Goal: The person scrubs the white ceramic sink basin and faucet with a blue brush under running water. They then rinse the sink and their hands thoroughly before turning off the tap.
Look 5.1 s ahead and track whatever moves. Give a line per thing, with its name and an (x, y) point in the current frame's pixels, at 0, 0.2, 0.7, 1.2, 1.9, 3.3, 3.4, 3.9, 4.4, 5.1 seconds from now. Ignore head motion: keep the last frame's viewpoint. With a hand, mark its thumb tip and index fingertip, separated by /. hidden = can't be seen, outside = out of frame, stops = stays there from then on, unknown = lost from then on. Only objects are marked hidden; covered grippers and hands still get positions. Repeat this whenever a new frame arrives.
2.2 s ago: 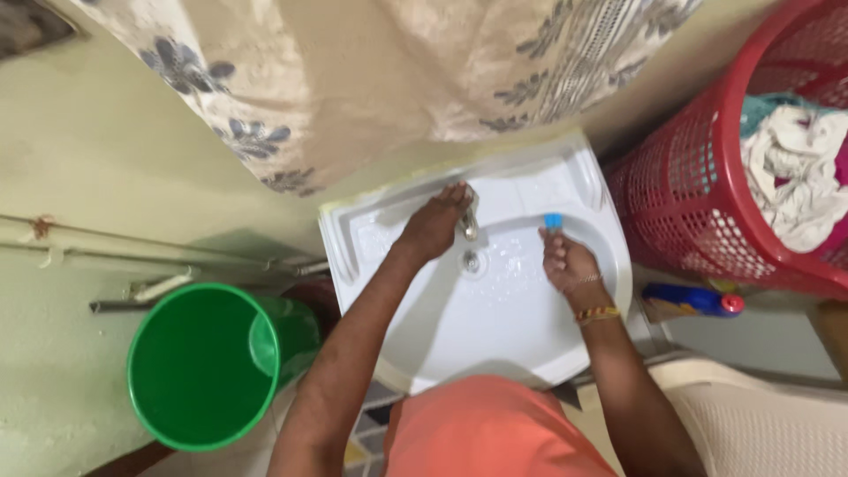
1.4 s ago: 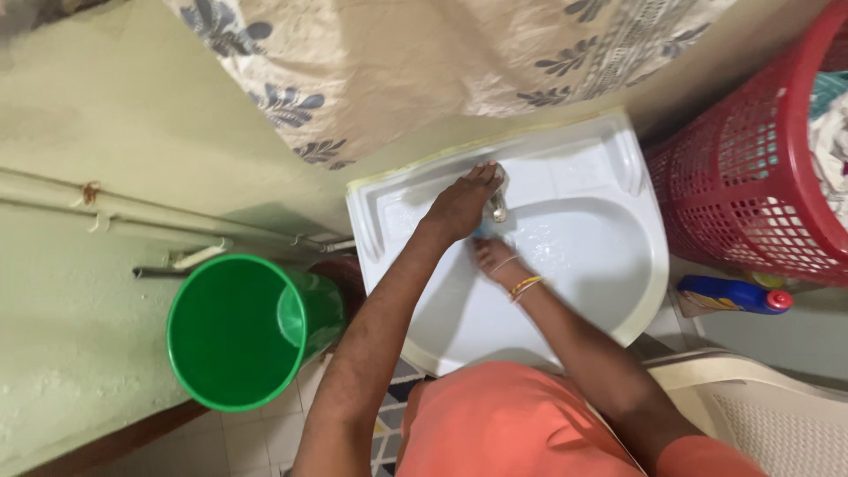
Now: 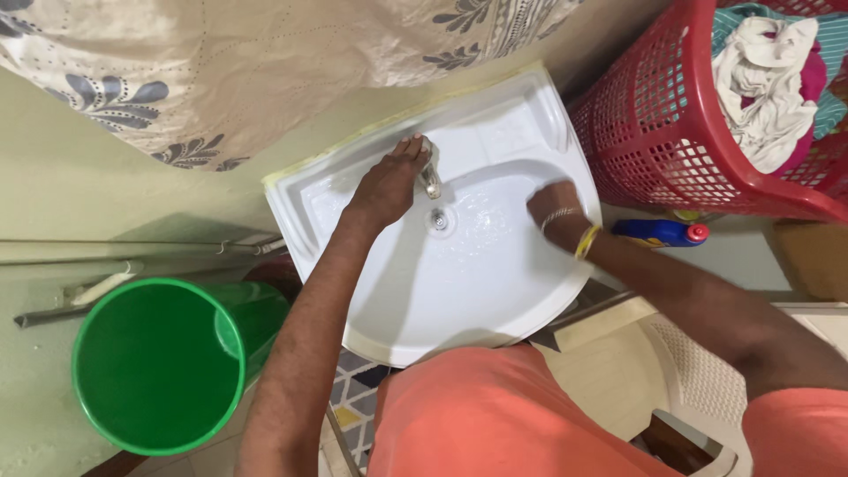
blue scrub brush: hidden (531, 208) (475, 213) (440, 221) (398, 323) (518, 179) (508, 172) (422, 197) (449, 193) (432, 195)
left hand: (390, 180)/(426, 149) (395, 178)/(430, 148) (394, 180)/(424, 145) (388, 180)/(418, 148) (392, 178)/(422, 149) (391, 182)/(419, 148) (393, 181)/(420, 149) (393, 174)/(417, 142) (418, 161)/(418, 135) (431, 141)/(402, 151)
right hand: (540, 214)/(542, 218) (537, 229)/(536, 230) (480, 231)/(481, 233) (466, 226)/(467, 228) (430, 315)/(436, 310) (518, 187)/(514, 196) (493, 186)/(500, 188) (437, 205)/(445, 208) (444, 205)/(449, 210) (431, 207)/(431, 214)

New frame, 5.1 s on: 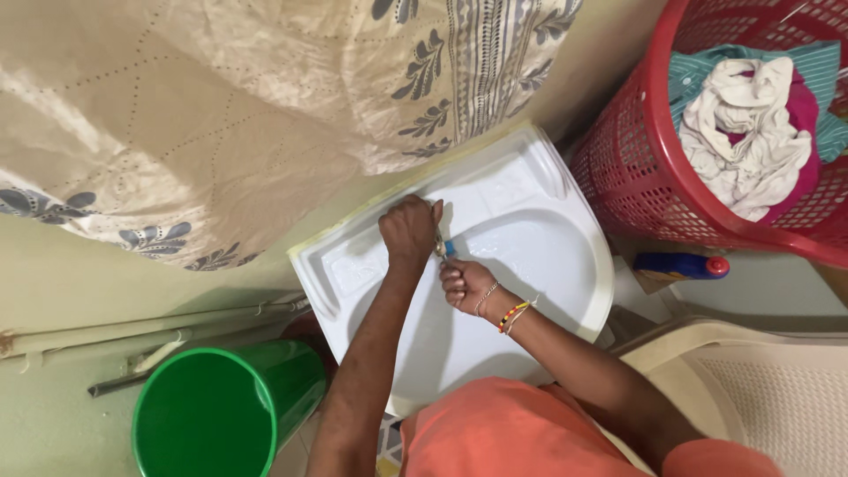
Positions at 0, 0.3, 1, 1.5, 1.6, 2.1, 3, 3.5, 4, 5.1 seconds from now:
blue scrub brush: (449, 250) (460, 250) (449, 273) (451, 291) (451, 280) (454, 282) (448, 299) (456, 276) (461, 274) (502, 260)
left hand: (442, 204)/(416, 215) (439, 210)/(412, 224) (457, 279)/(463, 284) (457, 295)/(461, 295) (464, 294)/(464, 290) (456, 294)/(459, 289) (448, 292)/(455, 290) (461, 281)/(469, 279) (450, 268)/(459, 259) (448, 265)/(464, 261)
right hand: (449, 261)/(449, 269) (461, 259)/(462, 269) (464, 288)/(465, 307) (455, 279)/(449, 280) (467, 276)/(458, 272) (497, 272)/(488, 269) (451, 259)/(449, 262) (477, 281)/(476, 283) (484, 287)/(491, 286) (527, 283)/(529, 275)

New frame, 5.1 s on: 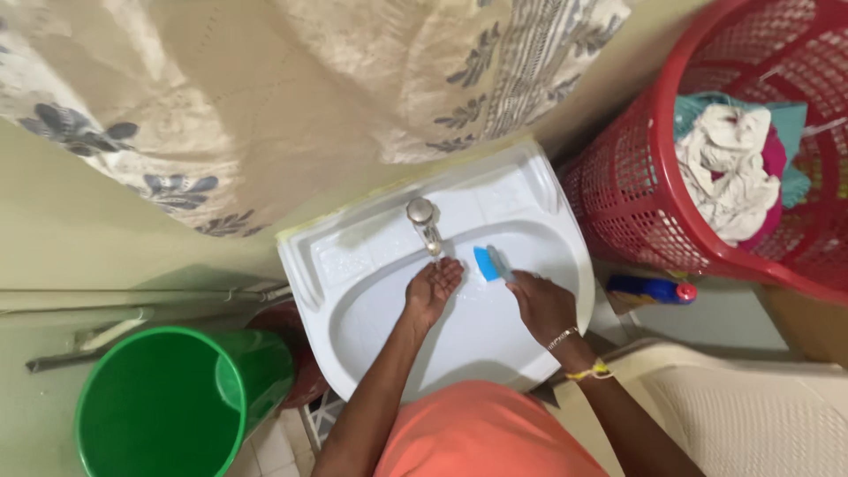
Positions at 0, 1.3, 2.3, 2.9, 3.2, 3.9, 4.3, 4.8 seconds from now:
blue scrub brush: (489, 264) hidden hidden (629, 285) stops
left hand: (430, 268)/(446, 266) (414, 274)/(432, 272) (443, 271)/(449, 272) (410, 275)/(424, 268) (427, 269)/(440, 269) (423, 274)/(437, 271) (435, 271)/(451, 269) (432, 275)/(446, 272)
right hand: (509, 289)/(512, 281) (666, 293)/(672, 284) (530, 324)/(522, 314) (441, 263)/(432, 269) (457, 241)/(448, 238) (448, 264)/(442, 271) (459, 248)/(446, 237) (448, 265)/(446, 267)

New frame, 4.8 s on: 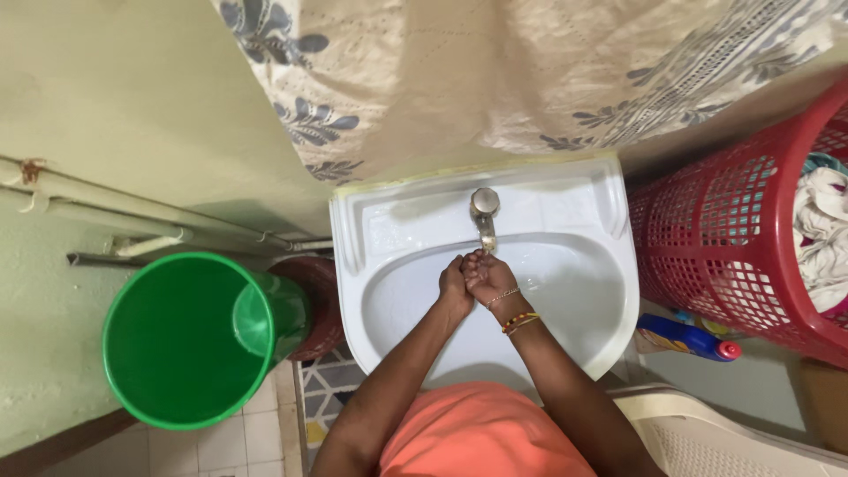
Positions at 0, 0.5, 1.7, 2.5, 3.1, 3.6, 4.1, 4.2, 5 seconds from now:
left hand: (461, 257)/(476, 258) (485, 263)/(487, 255) (469, 256)/(478, 258) (470, 258)/(484, 258) (461, 262)/(475, 265) (458, 260)/(467, 265) (460, 250)/(472, 251) (452, 253)/(462, 255) (469, 264)/(484, 265)
right hand: (481, 252)/(480, 253) (530, 192)/(517, 182) (511, 251)/(502, 246) (578, 173)/(561, 176) (567, 209)/(546, 209) (559, 201)/(540, 207) (492, 255)/(479, 254) (473, 257)/(464, 255) (569, 182)/(555, 183)

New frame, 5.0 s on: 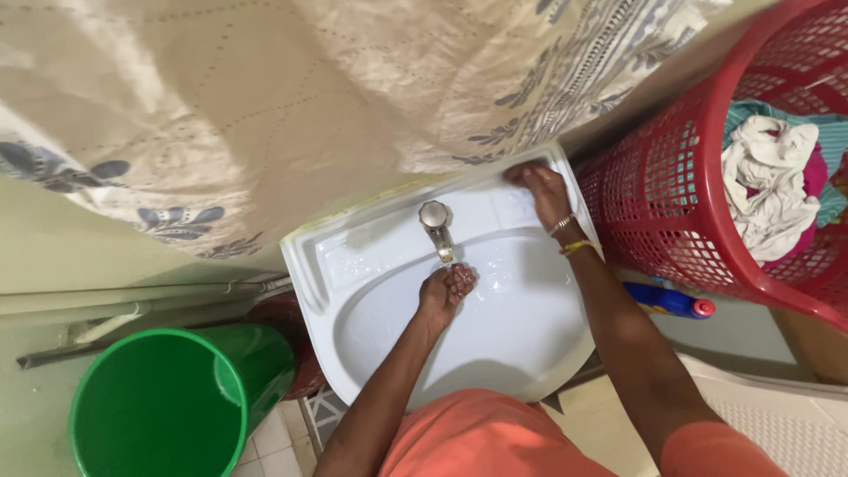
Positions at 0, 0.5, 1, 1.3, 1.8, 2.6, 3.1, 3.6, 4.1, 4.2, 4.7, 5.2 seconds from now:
left hand: (447, 267)/(462, 266) (451, 270)/(461, 268) (425, 260)/(439, 257) (423, 261)/(438, 254) (422, 266)/(436, 257) (351, 267)/(348, 247) (436, 270)/(452, 269) (454, 258)/(462, 258) (371, 268)/(353, 238) (351, 283)/(325, 251) (325, 306)/(284, 266) (326, 301)/(289, 264)
right hand: (525, 170)/(511, 173) (538, 183)/(524, 187) (462, 252)/(453, 255) (463, 250)/(447, 253) (458, 255)/(448, 257) (439, 223)/(456, 201) (477, 226)/(472, 214) (471, 259)/(461, 256) (399, 223)/(382, 216) (381, 225)/(365, 217) (360, 255)/(350, 254) (372, 245)/(363, 252)

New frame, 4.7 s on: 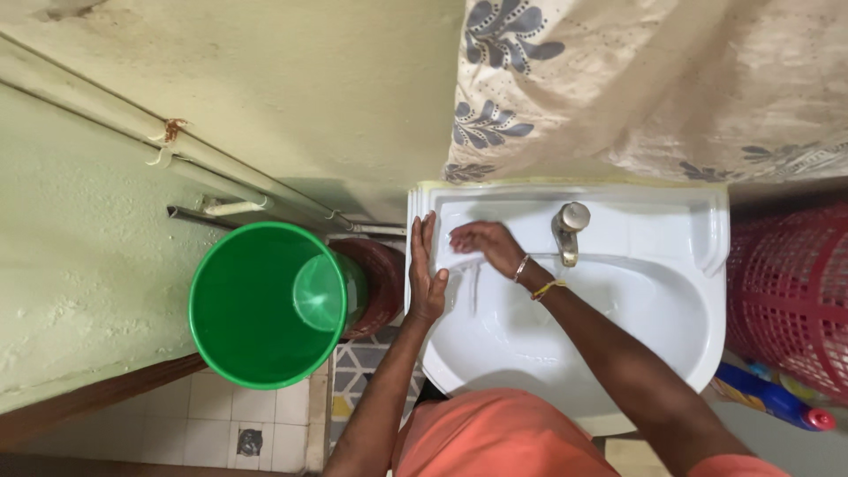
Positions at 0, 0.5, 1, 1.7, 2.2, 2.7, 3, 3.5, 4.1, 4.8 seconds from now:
left hand: (446, 267)/(414, 215) (443, 262)/(416, 216) (464, 313)/(446, 273) (502, 325)/(476, 286) (457, 298)/(447, 259) (511, 283)/(520, 283) (526, 280)/(532, 284) (421, 272)/(432, 244) (495, 321)/(502, 302) (519, 299)/(524, 298)
right hand: (465, 235)/(454, 230) (478, 230)/(465, 233) (546, 312)/(534, 309) (554, 274)/(550, 281) (503, 285)/(489, 280) (558, 292)/(550, 285) (570, 288)/(558, 283) (438, 284)/(437, 268) (543, 427)/(536, 391) (607, 410)/(616, 389)

